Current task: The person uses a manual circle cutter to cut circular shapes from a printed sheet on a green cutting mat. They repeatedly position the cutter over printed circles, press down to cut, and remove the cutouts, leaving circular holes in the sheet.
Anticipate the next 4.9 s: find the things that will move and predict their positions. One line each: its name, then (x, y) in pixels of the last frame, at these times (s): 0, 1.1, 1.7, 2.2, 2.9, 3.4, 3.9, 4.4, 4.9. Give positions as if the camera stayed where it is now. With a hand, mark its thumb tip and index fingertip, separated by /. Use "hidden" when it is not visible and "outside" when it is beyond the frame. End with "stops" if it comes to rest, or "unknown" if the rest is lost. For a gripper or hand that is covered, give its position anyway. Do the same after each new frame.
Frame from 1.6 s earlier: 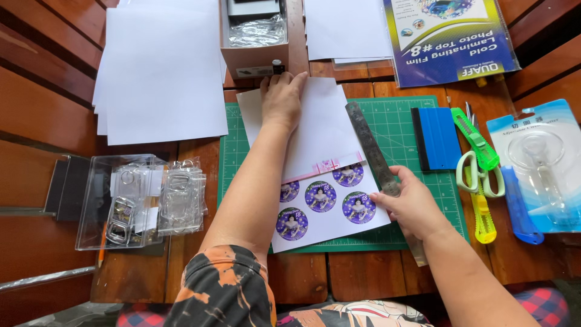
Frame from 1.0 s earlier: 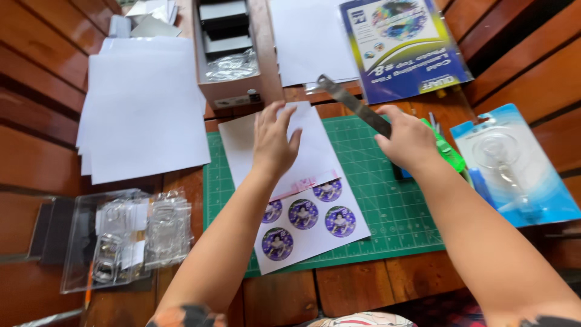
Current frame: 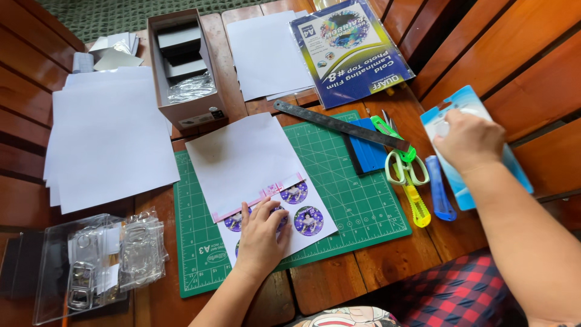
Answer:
clear blister package with blue backing card: (474, 150) (307, 191) (322, 192) (311, 187) (322, 167) (328, 168) (328, 169) (329, 170) (332, 163)
left hand: (289, 224)/(287, 215) (272, 170)/(257, 146) (264, 155)/(257, 162) (238, 138)/(235, 146) (325, 189)/(294, 146) (317, 180)/(314, 163) (315, 176)/(315, 170) (316, 175)/(318, 170) (313, 174)/(323, 162)
right hand: (440, 134)/(447, 123) (308, 137)/(290, 142) (332, 161)/(318, 164) (353, 174)/(338, 176) (337, 159)/(318, 160) (337, 159)/(320, 156) (330, 160)/(320, 160) (333, 164)/(327, 170) (335, 155)/(327, 160)

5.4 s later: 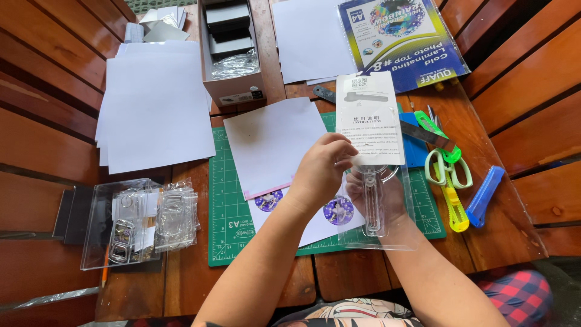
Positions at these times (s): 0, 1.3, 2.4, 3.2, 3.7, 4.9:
clear blister package with blue backing card: (372, 159) (380, 142) (391, 135) (404, 135) (420, 156) (411, 158)
clear plastic circle cutter: (371, 186) (365, 169) (371, 161) (382, 168) (382, 181) (344, 175)
left hand: (351, 161)/(354, 157) (357, 177)/(349, 172) (359, 184)/(346, 180) (376, 193)/(364, 181) (369, 200)/(362, 192) (341, 204)/(336, 202)
right hand: (374, 156)/(371, 165) (385, 152)/(370, 140) (393, 148)/(376, 151) (409, 150)/(392, 146) (479, 117)/(473, 120) (434, 136)/(446, 133)

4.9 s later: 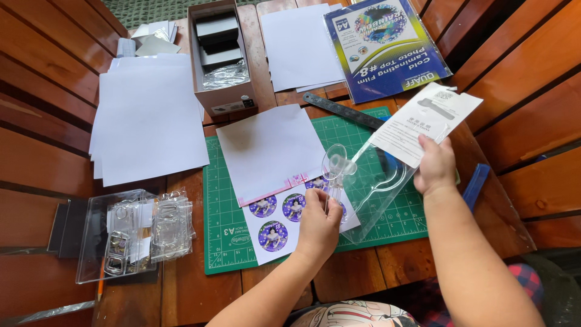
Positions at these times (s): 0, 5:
clear blister package with blue backing card: (398, 156) (439, 146)
clear plastic circle cutter: (334, 174) (297, 151)
left hand: (332, 202)/(328, 201) (296, 168)/(288, 152)
right hand: (419, 134)/(429, 131) (443, 194)/(425, 187)

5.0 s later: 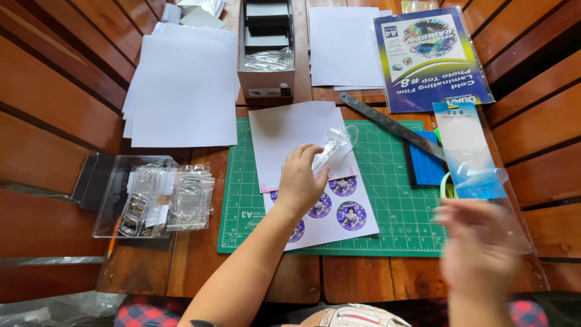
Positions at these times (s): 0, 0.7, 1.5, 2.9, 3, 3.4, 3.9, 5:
clear plastic circle cutter: (331, 150) (361, 158) (385, 207) (363, 224) stops
left hand: (327, 166)/(322, 150) (349, 176)/(359, 180) (353, 202)/(353, 198) (344, 230)/(346, 196) stops
right hand: (478, 220)/(457, 210) (382, 168)/(374, 159) (389, 198)/(390, 181) (376, 250)/(378, 232) stops

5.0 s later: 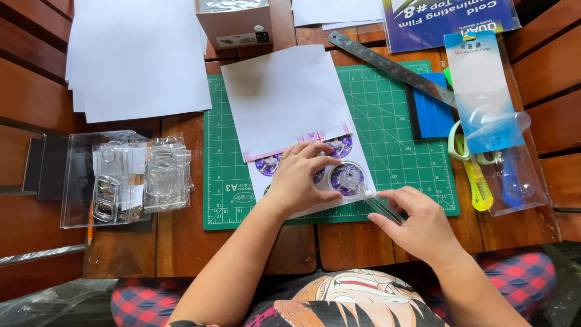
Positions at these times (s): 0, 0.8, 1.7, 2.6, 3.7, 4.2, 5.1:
clear plastic circle cutter: (359, 187) (354, 186) (362, 188) (357, 188) (347, 185) (350, 193) (332, 185)
left hand: (338, 197)/(339, 163) (338, 197)/(339, 163) (338, 196)/(340, 163) (336, 197)/(335, 166) (389, 228)/(401, 214) (369, 237)/(360, 243) (303, 205)/(297, 194)
right hand: (376, 214)/(379, 197) (352, 183)/(346, 165) (392, 177)/(389, 160) (352, 177)/(358, 184) (361, 181)/(352, 182) (365, 184)/(350, 182) (357, 179)/(355, 185)

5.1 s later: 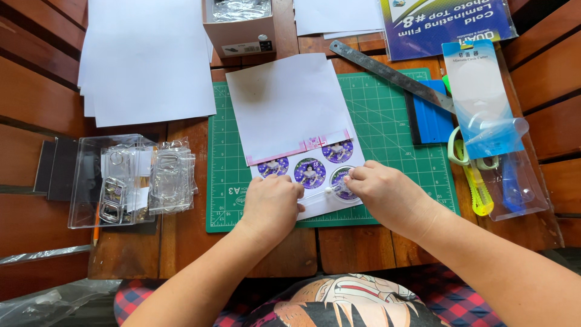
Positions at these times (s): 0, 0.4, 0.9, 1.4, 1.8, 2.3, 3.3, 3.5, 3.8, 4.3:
clear plastic circle cutter: (332, 189) (331, 186) (334, 171) (325, 158) (335, 166) (338, 168) (357, 165) (362, 171) (365, 180) (363, 195)
white backing sheet with pink strip: (289, 106) (289, 106) (288, 91) stops
left hand: (304, 208)/(298, 197) (298, 195)/(295, 186) (309, 152)/(307, 150) (357, 175)/(359, 170) (358, 183)/(358, 183) (352, 191)/(354, 193) (353, 188)/(352, 196) (353, 188)/(352, 195) (352, 189)/(353, 195) (346, 190)/(353, 198)
right hand: (356, 182)/(354, 188) (358, 184)/(354, 188) (358, 186)/(355, 187) (360, 180)/(362, 188) (362, 183)/(370, 177) (314, 146)/(305, 148) (368, 137)/(370, 135) (384, 147)/(386, 146) (400, 176)/(400, 173) (389, 230)/(391, 213)

